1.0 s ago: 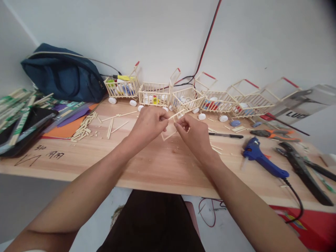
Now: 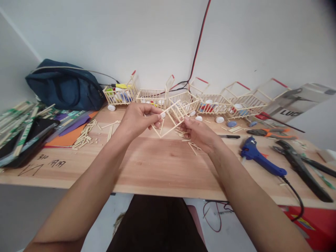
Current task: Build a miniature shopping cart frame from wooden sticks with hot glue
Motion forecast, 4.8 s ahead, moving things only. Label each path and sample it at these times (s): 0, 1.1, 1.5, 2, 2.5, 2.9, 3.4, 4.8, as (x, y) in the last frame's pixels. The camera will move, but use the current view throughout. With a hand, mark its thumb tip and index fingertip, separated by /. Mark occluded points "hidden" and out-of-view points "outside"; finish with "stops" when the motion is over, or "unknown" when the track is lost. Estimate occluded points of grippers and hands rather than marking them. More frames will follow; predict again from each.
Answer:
ladder-like wooden stick frame: (170, 120) (174, 124) (174, 124) (175, 124) (175, 124) (174, 123) (173, 122) (169, 136)
left hand: (162, 117)/(164, 116) (167, 122)/(169, 120) (167, 123)/(169, 121) (168, 123)/(169, 121) (169, 123)/(169, 121) (167, 121)/(168, 119) (166, 121)/(166, 119) (161, 133)/(164, 132)
right hand: (182, 117)/(181, 125) (178, 121)/(180, 130) (178, 121)/(183, 132) (176, 124)/(179, 132) (177, 124)/(179, 131) (180, 117)/(177, 126) (197, 104)/(183, 120) (180, 119)/(180, 125)

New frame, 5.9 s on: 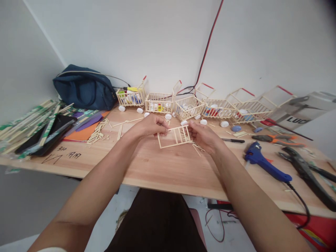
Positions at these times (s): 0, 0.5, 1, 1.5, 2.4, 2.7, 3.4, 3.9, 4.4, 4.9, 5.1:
ladder-like wooden stick frame: (175, 137) (174, 135) (173, 132) (172, 133) (173, 134) (173, 135) (174, 128) (180, 120) (175, 121) stops
left hand: (167, 132)/(170, 132) (166, 131)/(169, 130) (164, 128)/(168, 128) (164, 128)/(167, 126) (166, 130)/(171, 130) (167, 129)/(171, 126) (169, 123)/(170, 116) (162, 104)/(159, 102) (175, 123)/(176, 122) (173, 124)/(173, 124) (172, 124)/(172, 125)
right hand: (186, 120)/(185, 126) (191, 116)/(187, 127) (184, 127)/(182, 132) (186, 123)/(183, 129) (187, 123)/(185, 129) (187, 123)/(185, 129) (185, 127)/(184, 132) (190, 120)/(189, 127) (184, 121)/(185, 129) (181, 124)/(181, 130) (181, 124)/(180, 130)

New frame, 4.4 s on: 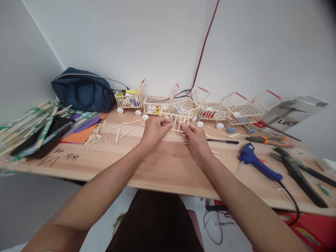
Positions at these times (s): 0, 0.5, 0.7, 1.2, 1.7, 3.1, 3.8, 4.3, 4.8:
ladder-like wooden stick frame: (173, 122) (172, 123) (171, 124) (171, 124) (170, 124) (171, 125) (159, 144) (158, 147) (157, 154)
left hand: (172, 125)/(173, 124) (170, 126)/(171, 126) (170, 126)/(170, 127) (169, 127)/(169, 128) (168, 127)/(169, 129) (161, 114)/(158, 118) (151, 114)/(149, 122) stops
right hand: (181, 123)/(182, 131) (178, 126)/(178, 131) (178, 126)/(177, 132) (176, 127)/(176, 132) (176, 127)/(176, 133) (181, 124)/(180, 132) (168, 139)/(172, 147) (170, 141)/(170, 140) (170, 143)/(174, 147)

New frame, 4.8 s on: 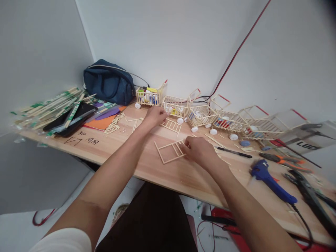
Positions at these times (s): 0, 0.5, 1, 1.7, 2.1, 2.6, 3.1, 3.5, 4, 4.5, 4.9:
short wooden stick: hidden hidden hidden (203, 158) (203, 158) (202, 155) (205, 150) (200, 137) (190, 120) stops
blue hot glue gun: (268, 179) (268, 179) (268, 179) (268, 179) (268, 179) (268, 179) (268, 179) (268, 179) (268, 179) (275, 177) (279, 175)
left hand: (168, 115)/(166, 121) (167, 115)/(167, 120) (166, 113)/(166, 118) (166, 113)/(166, 117) (167, 110)/(168, 114) (168, 111)/(169, 113) (178, 116)/(179, 117) (201, 141)/(200, 138) (197, 120)/(190, 121) (195, 120)/(187, 119) (194, 122)/(188, 120)
right hand: (184, 145)/(187, 149) (183, 146)/(186, 147) (194, 152)/(193, 151) (173, 175)/(169, 168) (213, 158)/(207, 152) (204, 157)/(205, 160) (205, 151)/(207, 154) (200, 142)/(199, 145) (253, 161)/(253, 157) unknown

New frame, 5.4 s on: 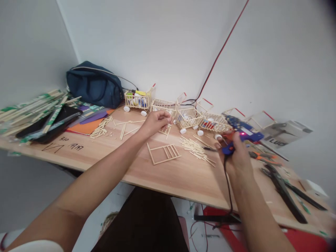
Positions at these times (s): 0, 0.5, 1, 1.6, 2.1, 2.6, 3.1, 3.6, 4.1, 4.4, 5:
short wooden stick: (172, 118) (175, 122) (176, 123) (177, 123) (177, 123) (177, 123) (178, 123) (177, 122) (177, 123) (177, 123) (173, 124)
blue hot glue gun: (240, 134) (219, 132) (211, 135) (210, 135) (209, 135) (209, 135) (208, 136) (209, 136) (209, 136) (209, 136) (219, 137)
left hand: (173, 122)/(170, 121) (174, 126)/(173, 125) (177, 126)/(176, 126) (176, 125)/(176, 125) (176, 125)/(176, 125) (176, 125)/(176, 125) (176, 125)/(176, 126) (176, 125)/(176, 125) (176, 124)/(176, 125) (177, 125)/(176, 126) (171, 129)/(173, 131)
right hand: (235, 132)/(227, 135) (209, 134)/(199, 139) (201, 137)/(193, 146) (202, 137)/(195, 150) (200, 137)/(197, 151) (200, 137)/(197, 152) (200, 138)/(197, 153) (200, 138)/(198, 154) (200, 138)/(199, 155) (200, 138)/(198, 154) (210, 140)/(198, 144)

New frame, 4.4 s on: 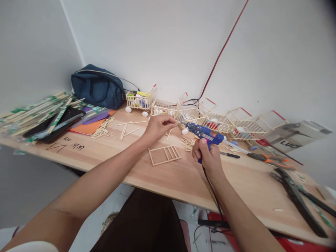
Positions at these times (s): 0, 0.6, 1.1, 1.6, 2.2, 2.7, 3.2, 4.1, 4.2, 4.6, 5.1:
blue hot glue gun: (204, 135) (212, 135) (210, 134) (206, 137) (203, 139) stops
left hand: (177, 125)/(177, 126) (172, 129)/(173, 131) (177, 124)/(175, 123) (178, 120)/(174, 122) (173, 118)/(171, 120) (172, 118)/(171, 120) (173, 117)/(171, 120) stops
right hand: (200, 138)/(199, 155) (210, 141)/(198, 144) (208, 138)/(196, 143) (204, 142)/(194, 146) (199, 144)/(194, 152) (197, 143)/(197, 159) stops

